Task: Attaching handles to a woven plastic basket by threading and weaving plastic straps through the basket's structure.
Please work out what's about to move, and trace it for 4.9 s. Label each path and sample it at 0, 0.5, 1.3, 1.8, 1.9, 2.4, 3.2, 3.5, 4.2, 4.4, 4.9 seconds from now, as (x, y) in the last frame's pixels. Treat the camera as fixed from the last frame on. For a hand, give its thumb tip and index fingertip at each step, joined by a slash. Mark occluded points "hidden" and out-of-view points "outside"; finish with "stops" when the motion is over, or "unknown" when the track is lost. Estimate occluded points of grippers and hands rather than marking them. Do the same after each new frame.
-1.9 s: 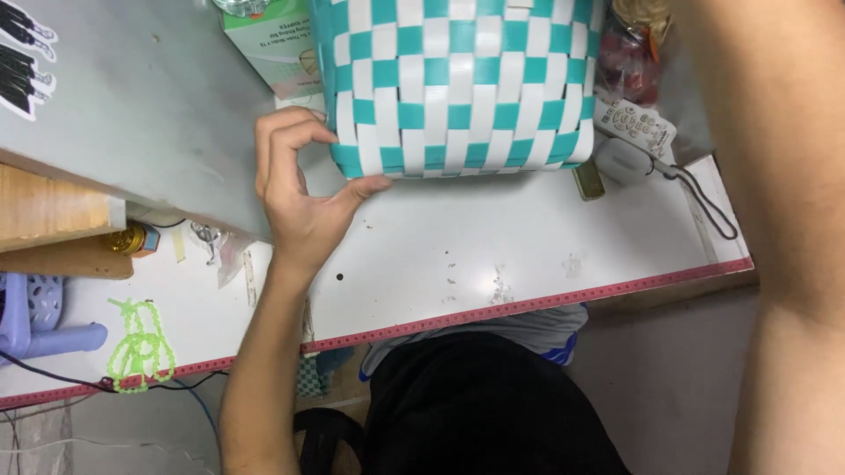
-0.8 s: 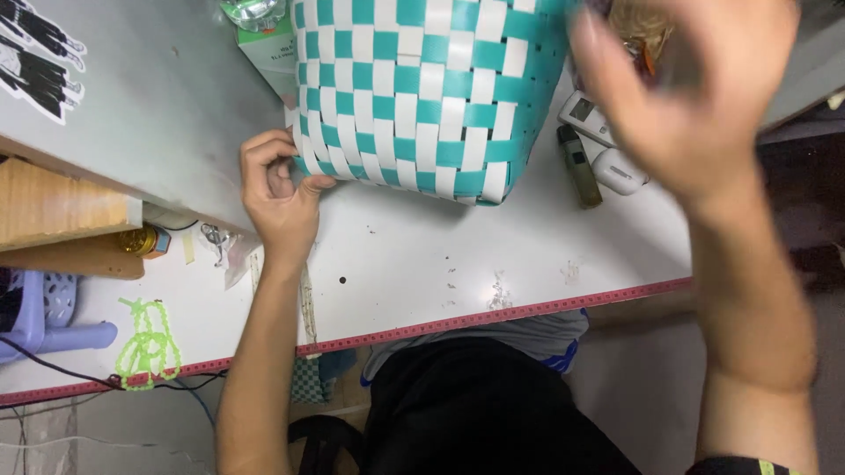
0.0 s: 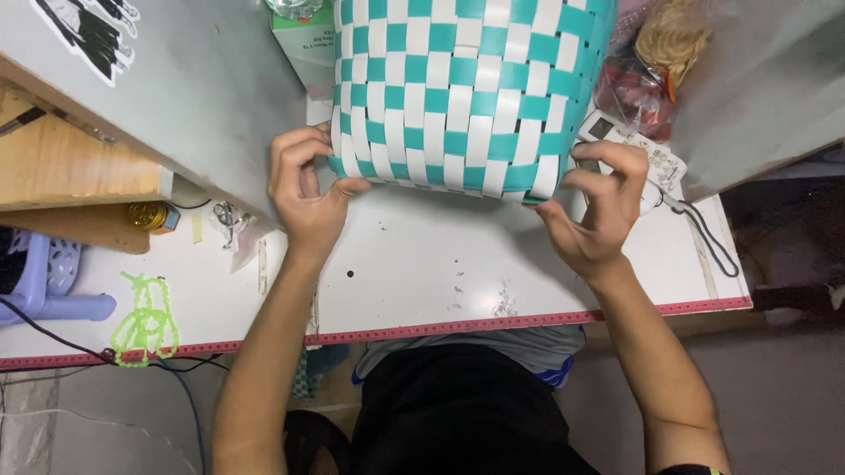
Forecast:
teal and white woven plastic basket: (465, 95) (486, 96) (507, 104) (503, 111) (501, 111) (515, 112) (541, 103) (545, 103) (530, 114) (522, 120) (500, 131)
left hand: (369, 178)/(328, 149) (380, 187)/(341, 156) (430, 220)/(391, 188) (449, 220)/(440, 208) (440, 222)/(433, 208) (463, 223)/(468, 223) (481, 220)/(459, 179) (474, 220)/(453, 175) (476, 244)/(438, 191) (475, 262)/(457, 208) (452, 261)/(426, 253)
right hand: (529, 201)/(569, 172) (500, 222)/(535, 186) (556, 216)/(592, 198) (596, 212)/(641, 187) (590, 212)/(635, 188) (596, 218)/(638, 207) (597, 228)/(631, 211) (592, 231)/(628, 215) (593, 233)/(624, 215) (585, 234)/(616, 219) (568, 239)/(614, 219)

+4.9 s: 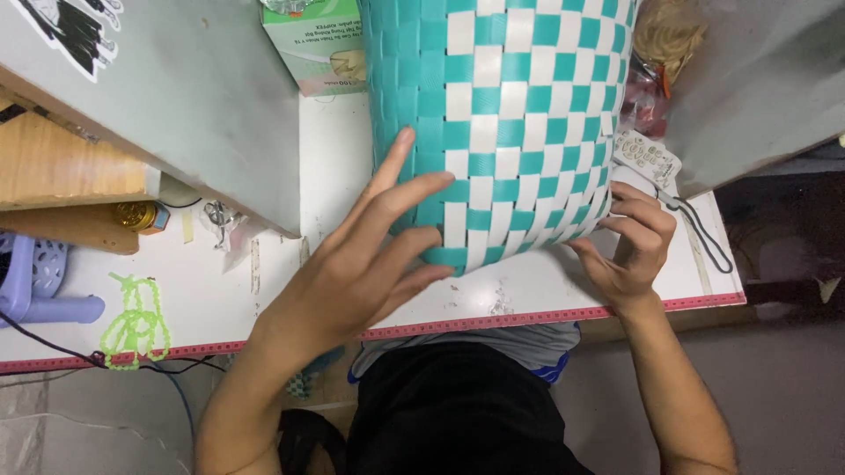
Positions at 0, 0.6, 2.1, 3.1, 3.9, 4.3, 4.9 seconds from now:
teal and white woven plastic basket: (499, 129) (488, 123) (477, 119) stops
left hand: (452, 262)/(425, 255) (413, 227)/(392, 216) (399, 229)/(369, 224) (406, 220)/(374, 215) (406, 214)/(388, 204) (407, 215)/(390, 205) (402, 217)/(398, 207)
right hand: (566, 238)/(612, 217) (554, 217)/(556, 226) (507, 212)/(500, 210) (515, 225)/(506, 206) (517, 223)/(512, 212) (521, 222)/(517, 211) (533, 227)/(522, 217)

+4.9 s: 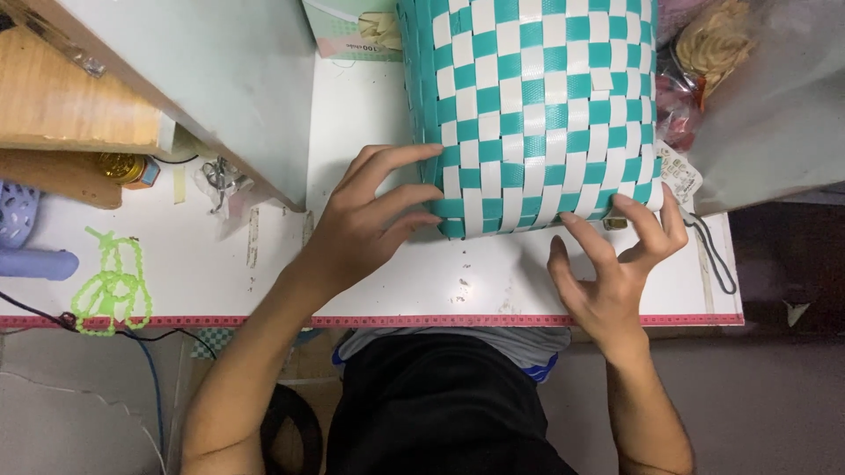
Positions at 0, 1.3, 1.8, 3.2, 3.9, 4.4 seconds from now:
teal and white woven plastic basket: (532, 112) (537, 117) (543, 110) (591, 119) (556, 126) (553, 129)
left hand: (437, 208)/(438, 198) (442, 212)/(439, 200) (471, 217)/(462, 202) (514, 192)/(541, 191) (494, 242)/(476, 239) (462, 252)/(459, 245)
right hand: (568, 233)/(564, 223) (610, 225)/(641, 198) (622, 211)/(676, 169) (672, 212)/(706, 182) (633, 222)/(680, 191) (628, 217)/(681, 191)

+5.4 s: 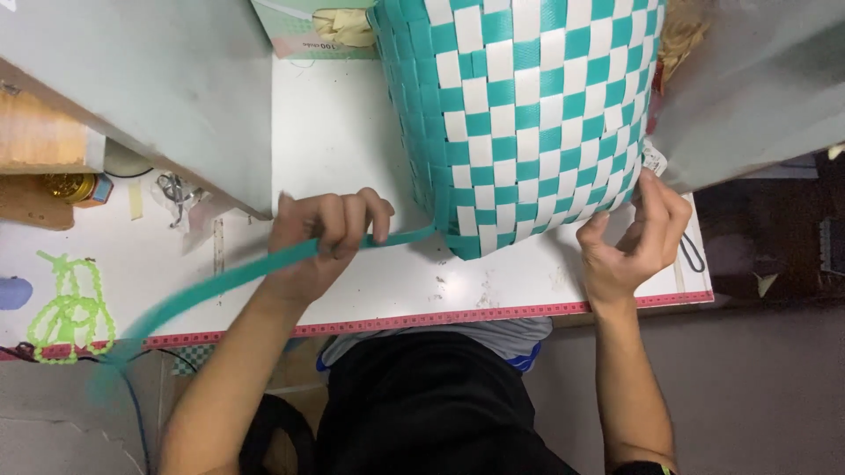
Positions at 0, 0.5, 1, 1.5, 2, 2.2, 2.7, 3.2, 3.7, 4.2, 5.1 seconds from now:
teal and white woven plastic basket: (522, 119) (521, 119) (520, 117) (510, 117) (515, 116) (513, 116) (523, 107) (523, 106) (518, 103) (506, 116) (486, 126)
teal plastic strap: (271, 264) (341, 244) (405, 249) (409, 246) (384, 221) (386, 215) (404, 224) (414, 222) (408, 249) (375, 279) (429, 278)
left hand: (290, 195)/(323, 251) (299, 278)/(346, 238) (430, 261)/(438, 231) (453, 243)/(450, 238) (431, 215)/(422, 221) (423, 213)/(419, 213) (374, 236)/(395, 223) (399, 226)/(428, 210) (434, 205)/(455, 226) (435, 247)/(448, 258) (418, 267)/(411, 291)
right hand: (604, 204)/(647, 172) (602, 205)/(647, 173) (601, 205)/(645, 172) (582, 216)/(629, 184) (597, 231)/(635, 197) (598, 231)/(635, 202) (631, 212)/(653, 186) (629, 213)/(652, 183) (619, 210)/(645, 181) (618, 208)/(641, 180) (613, 206)/(632, 180)

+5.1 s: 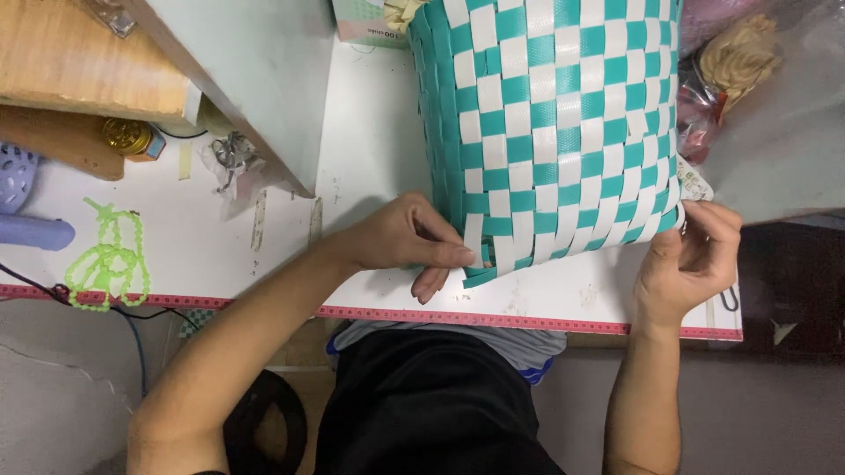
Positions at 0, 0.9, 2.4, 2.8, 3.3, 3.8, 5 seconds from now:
teal and white woven plastic basket: (552, 132) (577, 135) (582, 111) (583, 113) (582, 112) (587, 105) (613, 111)
teal plastic strap: (475, 276) (495, 279) (588, 232) (553, 265) (585, 248) (720, 203) (598, 235)
left hand: (467, 264)/(455, 286) (484, 274)/(506, 273) (532, 181)/(535, 198) (583, 165)/(624, 182) (527, 277)/(557, 209) (539, 236)/(576, 193) (556, 259)/(557, 226)
right hand: (667, 230)/(688, 206) (511, 268)/(509, 256) (659, 227)/(649, 244) (569, 287)/(576, 300) (642, 268)/(628, 286) outside (582, 240)/(609, 222)

